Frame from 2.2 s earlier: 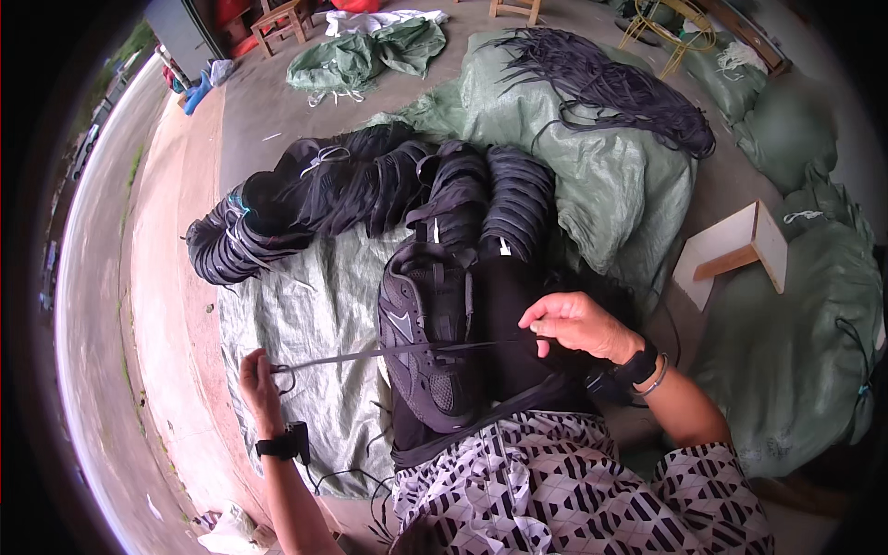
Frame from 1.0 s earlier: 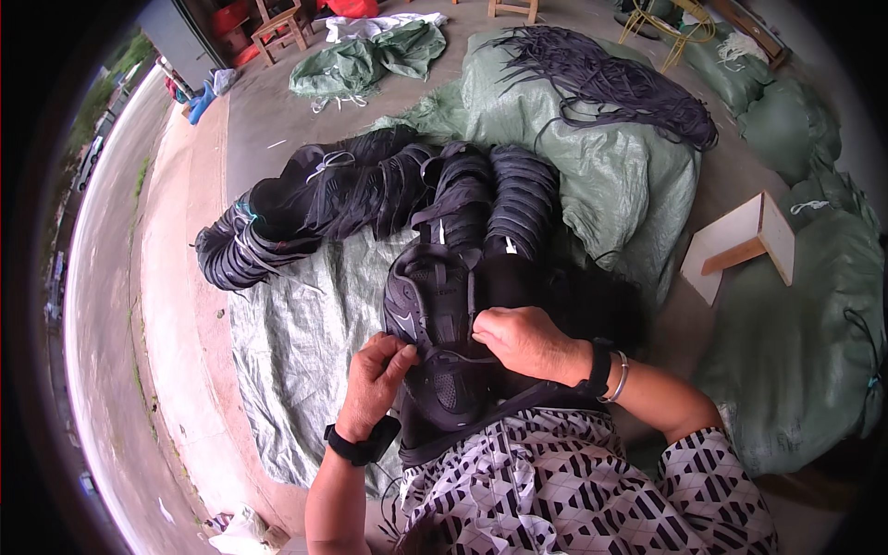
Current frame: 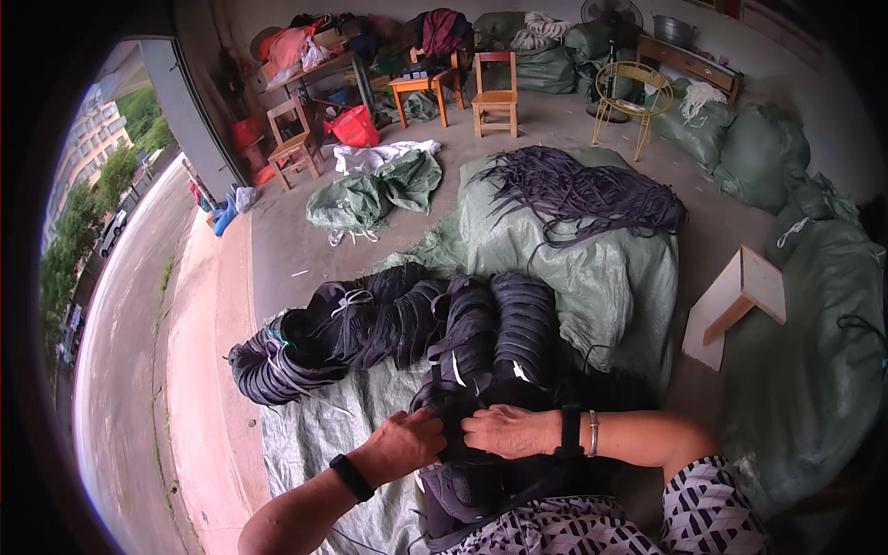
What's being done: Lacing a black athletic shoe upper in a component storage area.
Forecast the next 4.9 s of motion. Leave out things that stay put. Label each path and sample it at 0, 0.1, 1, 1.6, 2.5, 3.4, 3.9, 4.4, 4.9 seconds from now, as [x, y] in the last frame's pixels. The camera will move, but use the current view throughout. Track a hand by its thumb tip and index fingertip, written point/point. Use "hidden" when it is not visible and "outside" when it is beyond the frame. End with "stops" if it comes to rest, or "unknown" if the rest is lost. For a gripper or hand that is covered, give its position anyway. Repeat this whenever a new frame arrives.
black athletic shoe upper: [455, 451] [455, 449] [463, 456] [485, 487] [457, 448] stops
black flat shoelace: [454, 447] [454, 444] [448, 426] [436, 443] [463, 458] [457, 456] [450, 453] [440, 448] [455, 454]
left hand: [436, 463]/[436, 447] [444, 466]/[434, 456] [428, 427]/[433, 431] [450, 453]/[456, 445] [452, 467]/[446, 459] [433, 461]/[416, 451] [388, 435]/[387, 430] [277, 425]/[278, 433] [341, 463]/[354, 477]
right hand: [490, 442]/[487, 443] [492, 440]/[489, 440] [464, 396]/[459, 405] [439, 447]/[437, 455] [515, 399]/[517, 408] [554, 379]/[554, 387] [510, 459]/[512, 462] [488, 429]/[488, 427] [571, 384]/[563, 383]

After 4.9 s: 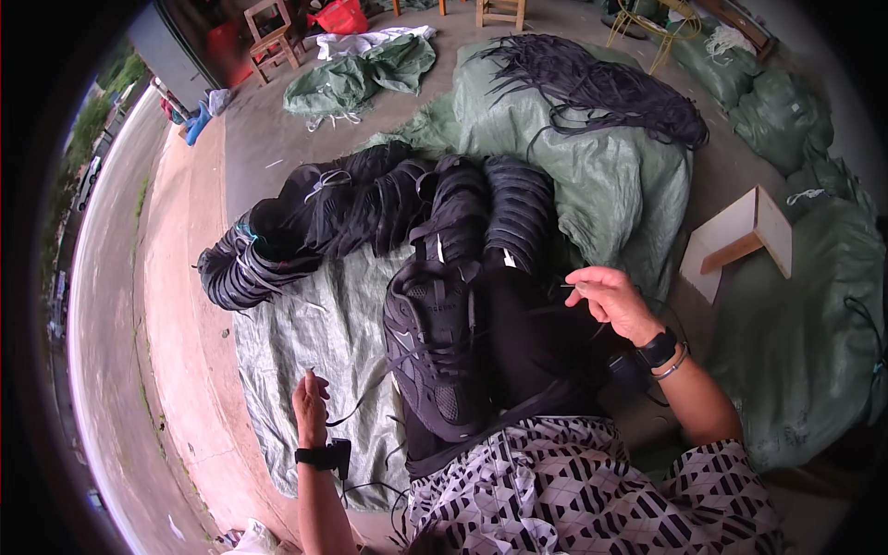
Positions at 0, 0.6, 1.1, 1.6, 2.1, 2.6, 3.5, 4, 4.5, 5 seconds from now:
black flat shoelace: [438, 357] [450, 353] [441, 352] [444, 352] [445, 342] [448, 331] [459, 330] [454, 331] [455, 339] [460, 337]
left hand: [310, 369]/[325, 385] [412, 356]/[415, 360] [407, 353]/[409, 362] [415, 347]/[411, 356] [413, 351]/[422, 332] [439, 342]/[431, 331] [422, 325]/[424, 318] [404, 337]/[411, 333] [404, 346]/[409, 337] [418, 346]/[417, 339]
right hand: [579, 282]/[568, 279] [491, 343]/[496, 341] [482, 347]/[487, 345] [483, 339]/[487, 338] [486, 336]/[478, 332] [488, 334]/[480, 332] [516, 214]/[502, 229] [488, 300]/[476, 304] [490, 297]/[484, 300] [490, 303]/[477, 303]

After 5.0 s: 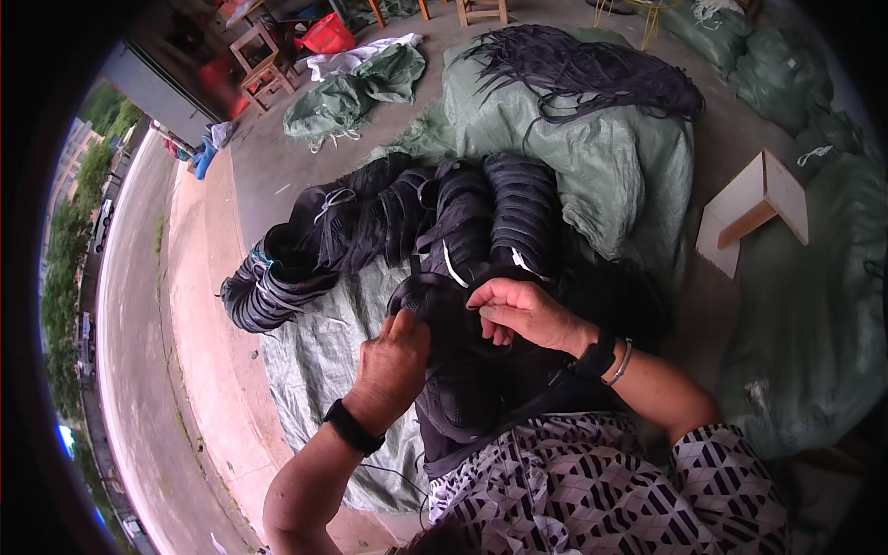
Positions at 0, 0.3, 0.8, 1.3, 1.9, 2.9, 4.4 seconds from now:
black flat shoelace: [459, 341] [459, 342] [467, 338] [466, 336] [463, 337] [443, 350] [456, 355]
left hand: [421, 353]/[420, 347] [424, 349]/[426, 345] [425, 352]/[436, 332] [444, 360]/[451, 351] [484, 374]/[487, 365] [427, 349]/[419, 345] [437, 372]/[447, 391]
right hand: [484, 306]/[473, 308] [484, 299]/[475, 302] [507, 281]/[494, 272] [456, 309]/[453, 313] [453, 314]/[456, 318] [452, 334]/[458, 330] [482, 358]/[497, 349]

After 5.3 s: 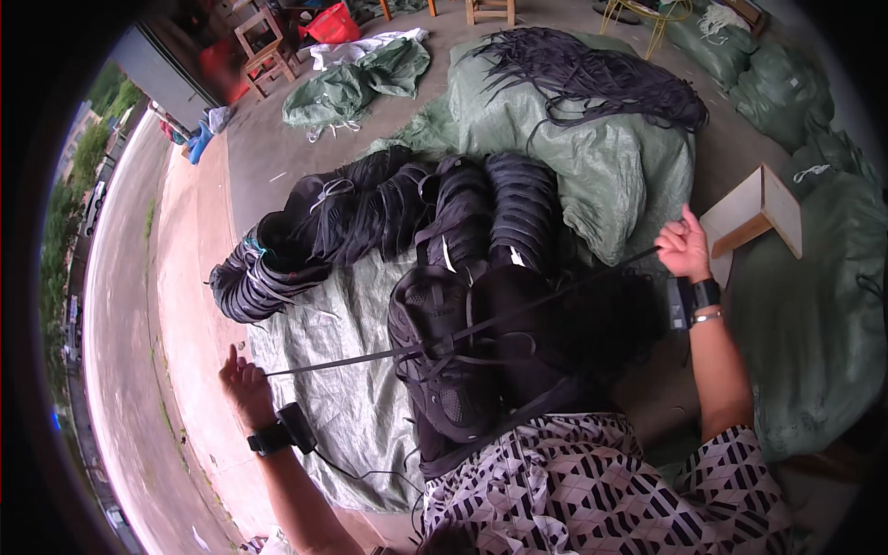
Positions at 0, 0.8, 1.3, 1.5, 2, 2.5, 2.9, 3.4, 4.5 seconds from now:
black flat shoelace: [441, 343] [457, 356] [452, 344] [453, 344] [446, 348] [433, 342] [430, 349] [444, 342] [444, 343]
left hand: [221, 357]/[230, 339] [425, 369]/[430, 364] [408, 352]/[402, 342] [414, 354]/[405, 345] [406, 364]/[397, 362] [246, 338]/[250, 330] [275, 355]/[276, 345] [352, 348]/[334, 312] [409, 347]/[417, 364]
right hand: [686, 201]/[690, 228] [490, 323]/[485, 320] [493, 323]/[496, 322] [504, 321]/[506, 321] [534, 319]/[523, 306] [500, 325]/[491, 310] [479, 354]/[490, 352] [558, 272]/[544, 245] [488, 333]/[483, 329]

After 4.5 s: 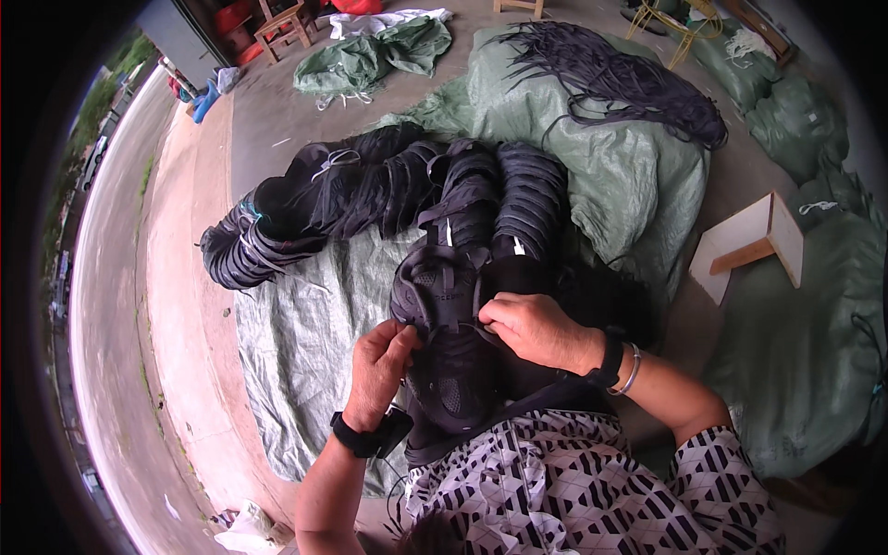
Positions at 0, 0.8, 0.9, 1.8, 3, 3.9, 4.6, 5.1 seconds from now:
black flat shoelace: [447, 329] [447, 328] [447, 325] [481, 303] [433, 330] [444, 270] [476, 283] [478, 288]
left hand: [410, 330]/[415, 349] [406, 341]/[409, 324] [404, 341]/[409, 328] [464, 326]/[463, 321] [397, 341]/[403, 327] [437, 335]/[428, 326] [414, 323]/[414, 319] [408, 310]/[400, 303]
right hand: [493, 323]/[489, 319] [496, 320]/[484, 315] [495, 322]/[489, 319] [483, 252]/[491, 247] [460, 305]/[468, 312] [477, 198]/[472, 208] [653, 134]/[648, 137] [685, 134]/[672, 133]

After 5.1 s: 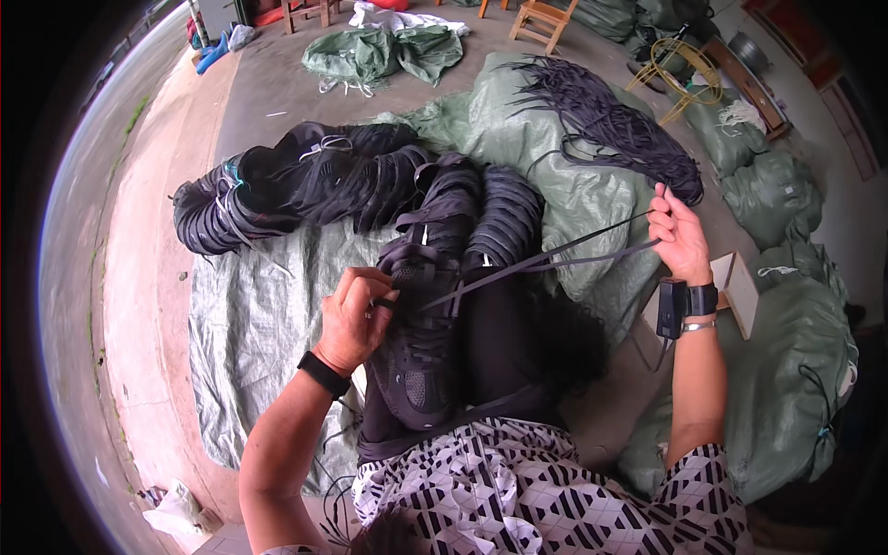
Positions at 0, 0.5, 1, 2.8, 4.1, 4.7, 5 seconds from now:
black flat shoelace: [462, 291] [463, 292] [417, 321] [416, 320] [428, 329] [429, 336] [437, 323]
left hand: [391, 301]/[386, 293] [383, 318]/[392, 295] [387, 319]/[384, 310] [398, 326]/[402, 314] [404, 339]/[410, 323] [408, 333]/[411, 319] [408, 332]/[411, 319]
right hand: [671, 188]/[659, 185] [725, 155]/[716, 153] [444, 325]/[444, 315] [432, 325]/[427, 314] [445, 325]/[453, 318] [441, 344]/[456, 341] [459, 322]/[462, 308]

